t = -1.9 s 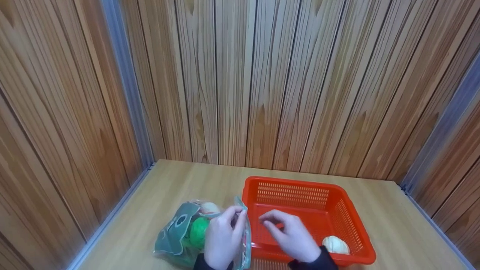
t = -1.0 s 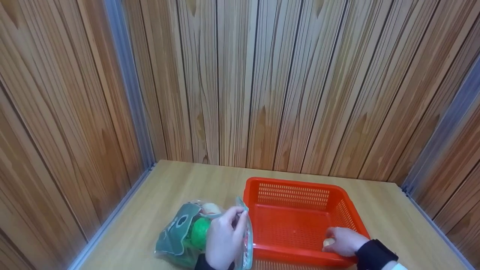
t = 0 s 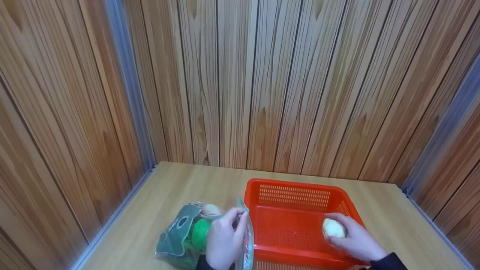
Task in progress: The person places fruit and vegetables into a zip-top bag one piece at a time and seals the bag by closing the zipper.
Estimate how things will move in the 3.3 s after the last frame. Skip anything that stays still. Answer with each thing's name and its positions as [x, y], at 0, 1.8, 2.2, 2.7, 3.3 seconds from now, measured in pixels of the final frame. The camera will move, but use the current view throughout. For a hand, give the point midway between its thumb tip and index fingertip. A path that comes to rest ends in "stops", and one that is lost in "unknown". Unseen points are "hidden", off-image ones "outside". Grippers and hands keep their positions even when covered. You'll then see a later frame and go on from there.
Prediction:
pale round cabbage-like vegetable: [334, 229] hidden hidden hidden [219, 201]
zip-top bag with green monster print: [198, 236] [196, 236] [195, 237] [196, 237] [217, 207]
left hand: [253, 213] [251, 214] [251, 213] [249, 214] [208, 175]

